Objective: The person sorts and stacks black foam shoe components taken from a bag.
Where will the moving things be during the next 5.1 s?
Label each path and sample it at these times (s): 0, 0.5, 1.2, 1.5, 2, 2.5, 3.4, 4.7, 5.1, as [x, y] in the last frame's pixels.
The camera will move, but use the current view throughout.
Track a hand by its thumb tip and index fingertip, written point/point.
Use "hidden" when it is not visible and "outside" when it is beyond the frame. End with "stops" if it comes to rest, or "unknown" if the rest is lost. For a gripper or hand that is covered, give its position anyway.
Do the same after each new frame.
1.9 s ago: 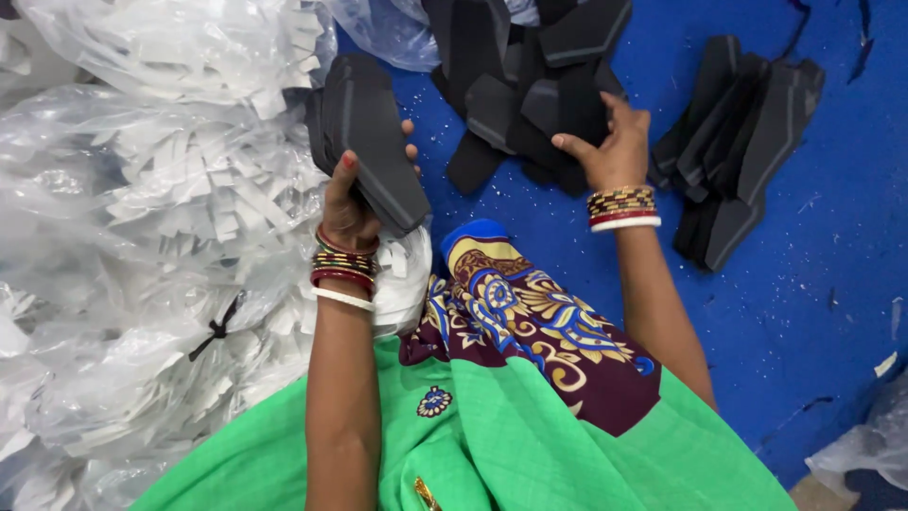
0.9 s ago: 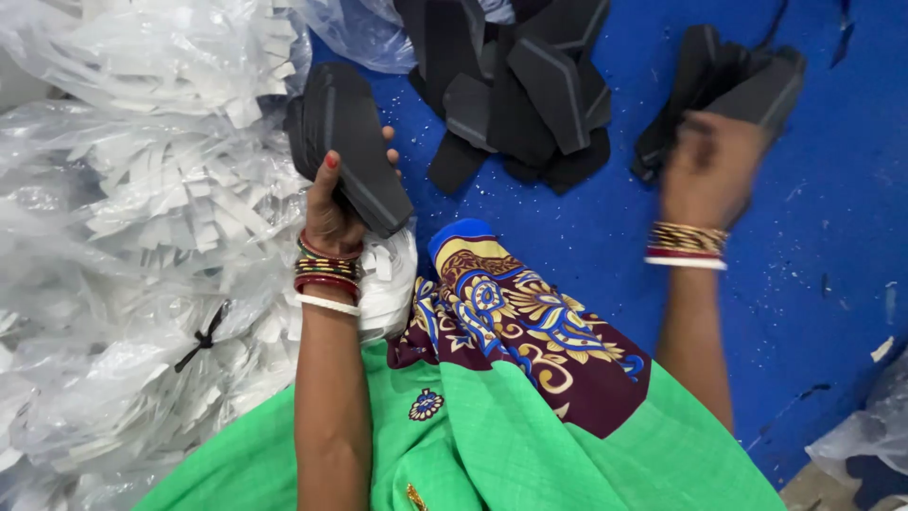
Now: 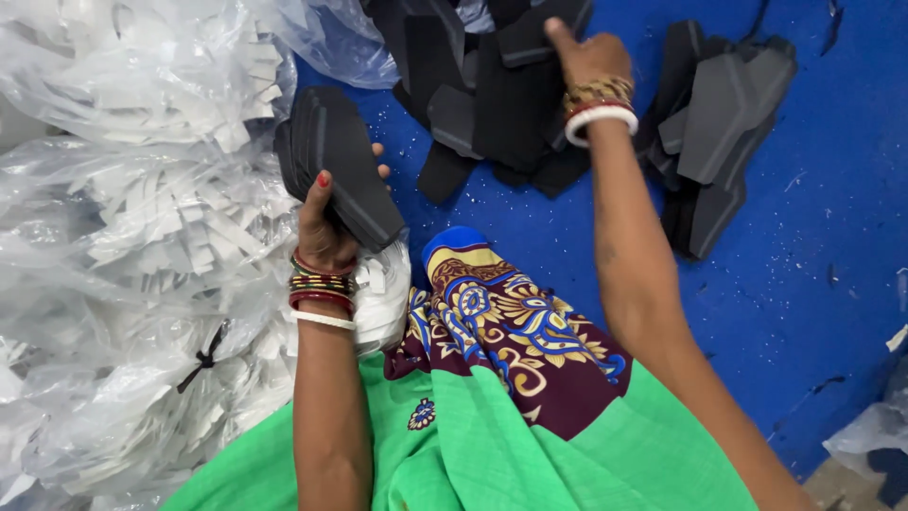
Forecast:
black foam shoe piece: [539, 31] [739, 87] [728, 112] [728, 112] hidden hidden hidden hidden hidden
black foam shoe piece: [559, 100] [559, 100] [549, 103] [508, 161] [716, 120] [722, 132] stops
black foam shoe piece: hidden [554, 163] [554, 163] [554, 163] [554, 163] [561, 119] hidden hidden hidden
black foam shoe piece: hidden hidden hidden hidden hidden hidden hidden [501, 97] [474, 103]
left hand: [325, 175]/[358, 143] [327, 173]/[359, 143] [332, 176]/[361, 146] [333, 177]/[363, 148] [332, 175]/[360, 147] [337, 175]/[364, 147] [340, 177]/[366, 150] [350, 182]/[375, 157] [359, 190]/[363, 156]
right hand: [558, 33]/[582, 59] [741, 71]/[798, 54] [565, 104]/[596, 83] [538, 173]/[520, 158] [716, 121]/[768, 74] [581, 110]/[600, 104] [518, 91]/[542, 61] [532, 87]/[547, 60] [489, 93]/[501, 80]

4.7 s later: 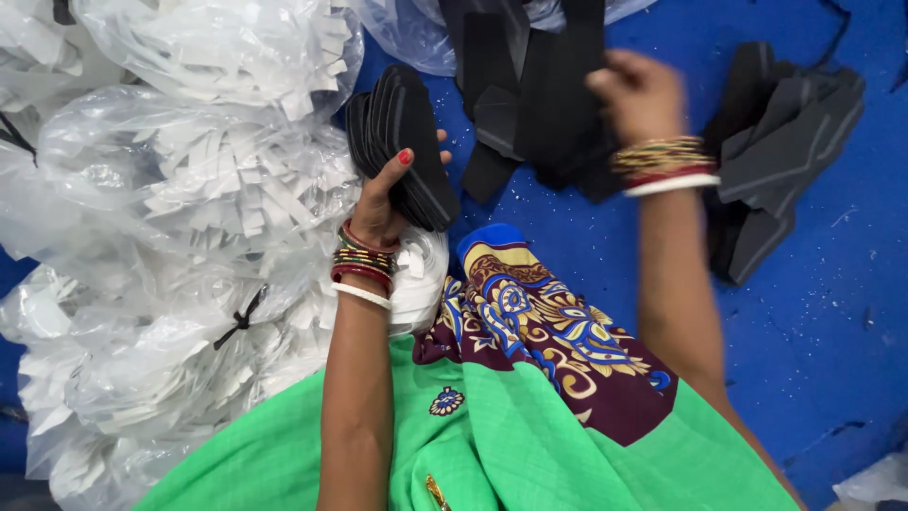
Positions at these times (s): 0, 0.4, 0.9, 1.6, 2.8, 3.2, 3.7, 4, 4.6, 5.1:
thick stack of black foam pieces: [400, 145] [396, 147] [359, 128] [377, 146] [403, 126] [419, 133] [415, 146] [411, 144] [424, 131] [414, 137]
heap of black foam pieces: [777, 153] [777, 153] [777, 153] [777, 153] [777, 153] [777, 153] [777, 153] [777, 153] [777, 153] [867, 166]
black foam shoe piece: [565, 88] [544, 89] [522, 122] hidden hidden hidden hidden hidden hidden hidden
black foam shoe piece: hidden hidden hidden [483, 98] [412, 119] hidden hidden hidden hidden hidden
black foam shoe piece: hidden hidden hidden hidden [627, 137] [611, 134] [577, 145] [597, 140] [810, 128] [849, 123]
left hand: [407, 153]/[431, 132] [414, 162]/[420, 129] [349, 157]/[395, 127] [368, 163]/[405, 129] [403, 150]/[430, 130] [413, 143]/[445, 119] [387, 159]/[433, 122] [384, 154]/[431, 115] [405, 153]/[434, 106] [397, 155]/[427, 113]
right hand: [598, 82]/[618, 56] [559, 81]/[575, 69] [388, 188]/[374, 150] [505, 120]/[520, 99] [434, 145]/[442, 136] [617, 139]/[661, 101] [615, 143]/[623, 126] [649, 156]/[651, 144] [742, 188]/[788, 174] [743, 155]/[776, 125]

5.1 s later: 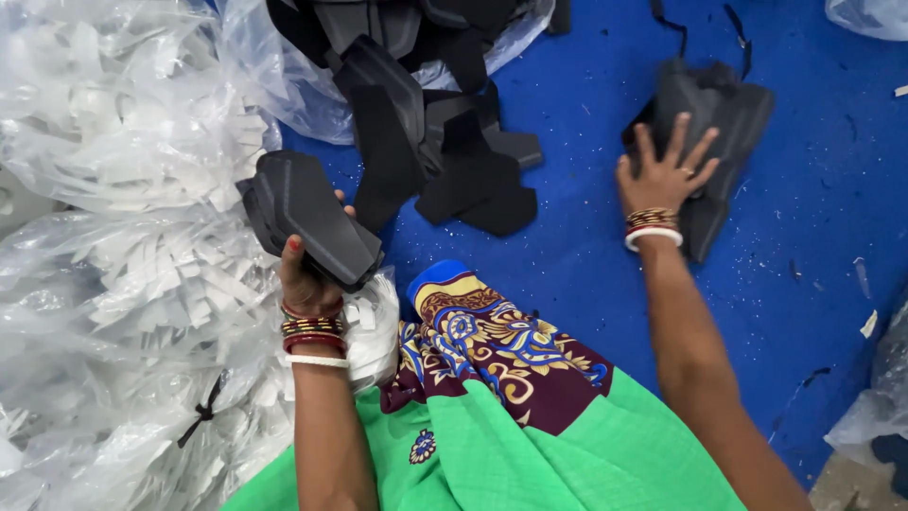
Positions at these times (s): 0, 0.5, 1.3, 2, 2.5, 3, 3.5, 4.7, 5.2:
thick stack of black foam pieces: [309, 217] [300, 217] [293, 222] [308, 213] [313, 213] [315, 214] [307, 219] [314, 218] [311, 239]
heap of black foam pieces: [702, 149] [661, 164] stops
black foam shoe piece: [465, 187] [465, 187] [535, 169] [559, 167] [566, 178] [562, 190] [597, 174] [647, 188] [647, 188]
black foam shoe piece: hidden hidden hidden hidden hidden hidden hidden [479, 153] [321, 207]
left hand: [293, 238]/[320, 192] [283, 237]/[317, 196] [277, 237]/[314, 198] [288, 231]/[323, 194] [292, 229]/[326, 194] [297, 228]/[332, 195] [295, 233]/[326, 201] [302, 231]/[337, 199] [299, 245]/[330, 215]
right hand: [622, 158]/[638, 126] [513, 181]/[522, 153] [559, 170]/[552, 151] [574, 165]/[598, 145] [586, 180]/[600, 169] [589, 194]/[607, 178] [624, 173]/[656, 155] [522, 169]/[529, 136] [360, 211]/[370, 195]

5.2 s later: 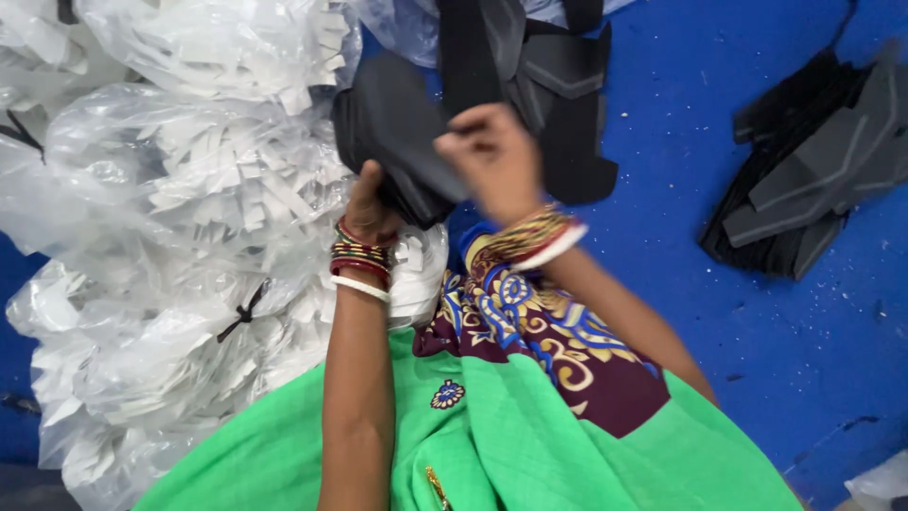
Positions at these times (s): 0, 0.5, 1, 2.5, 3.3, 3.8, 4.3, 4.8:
thick stack of black foam pieces: [386, 159] [370, 141] [359, 142] [18, 176] outside [84, 135] [251, 139] [217, 147]
black foam shoe piece: [409, 125] [377, 132] hidden hidden hidden hidden hidden hidden
black foam shoe piece: [579, 176] [543, 161] [779, 174] [708, 164] stops
black foam shoe piece: [468, 64] [468, 64] [468, 64] [468, 64] [468, 64] [468, 64] [437, 35] [302, 103]
plastic bag of white strips: [220, 43] [220, 43] [220, 43] [220, 43] outside [41, 223] stops
left hand: [374, 163]/[408, 138] [365, 157]/[395, 119] [347, 158]/[372, 118] [30, 223]/[61, 134] outside [113, 168]/[136, 92] [274, 149]/[266, 119] [234, 135]/[149, 140]
right hand: [449, 139]/[463, 123] [555, 181]/[565, 140] [786, 205]/[777, 190] [225, 300]/[190, 244] [181, 109]/[172, 68] [337, 162]/[341, 139] [413, 90]/[415, 55] [310, 137]/[305, 87]

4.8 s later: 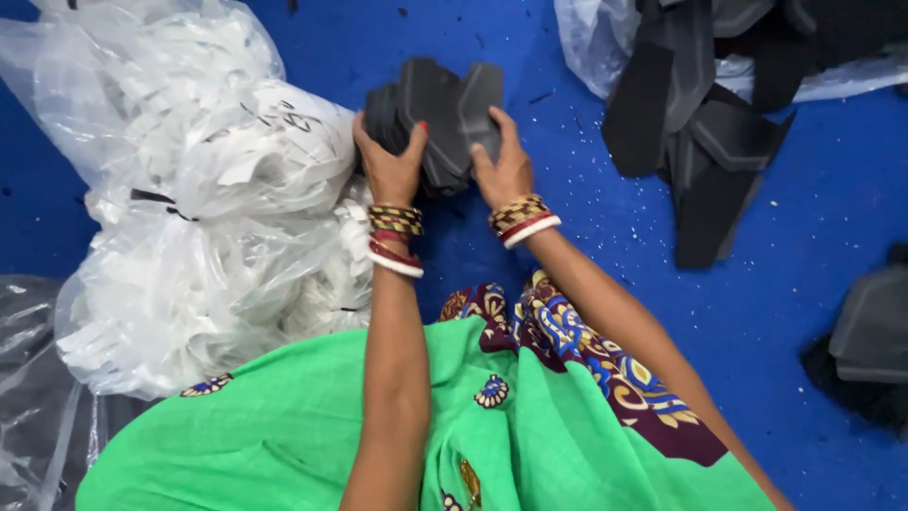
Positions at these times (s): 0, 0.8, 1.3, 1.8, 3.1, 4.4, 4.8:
thick stack of black foam pieces: [418, 125] [410, 94] stops
black foam shoe piece: [480, 114] [474, 89] stops
black foam shoe piece: [638, 111] [644, 103] [638, 144] [646, 131] hidden hidden hidden
small stack of black foam pieces: hidden hidden hidden hidden [516, 142] [553, 151] [587, 147]
left hand: [422, 122]/[355, 105] [561, 133]/[562, 108] [609, 196]/[609, 182] [609, 178]/[608, 170] [514, 140]/[543, 151] [529, 127]/[578, 166] [554, 137]/[606, 142]
right hand: [477, 143]/[494, 102] [640, 128]/[685, 89] [652, 161]/[650, 111] [649, 150]/[671, 128] [671, 64]/[695, 44] [757, 112]/[781, 91] [592, 145]/[613, 133]

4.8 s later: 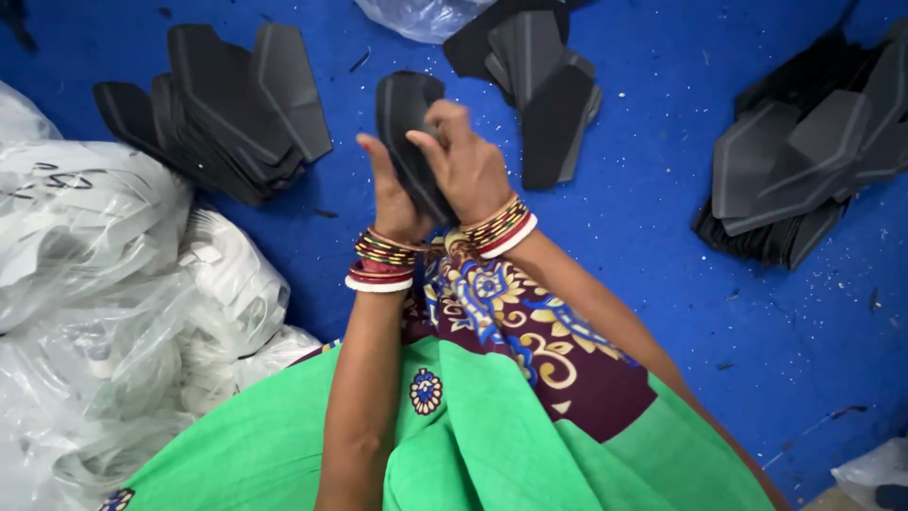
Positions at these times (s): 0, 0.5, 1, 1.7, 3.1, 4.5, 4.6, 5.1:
small stack of black foam pieces: [414, 139] [398, 138] [384, 140] [391, 141] [389, 145] [419, 125] [400, 125] [386, 128]
black foam shoe piece: [553, 125] [559, 99] [546, 129] [733, 153] hidden hidden hidden hidden
black foam shoe piece: hidden hidden hidden hidden [618, 82] [761, 161] stops
black foam shoe piece: hidden hidden hidden [525, 102] [525, 102] [524, 125] [570, 111] [492, 109]
black foam shoe piece: hidden hidden hidden hidden hidden [462, 129] [465, 129] [442, 128]
left hand: [375, 139]/[435, 124] [388, 126]/[430, 142] [385, 125]/[411, 151] [377, 125]/[420, 152] [366, 126]/[416, 156] [467, 148]/[446, 122] [459, 146]/[425, 118] [439, 140]/[414, 115]
right hand: [416, 138]/[433, 116] [503, 135]/[520, 112] [553, 143]/[580, 104] [723, 153]/[762, 131] [634, 76]/[649, 56] [520, 133]/[530, 106] [555, 120]/[566, 97] [537, 109]/[539, 108]

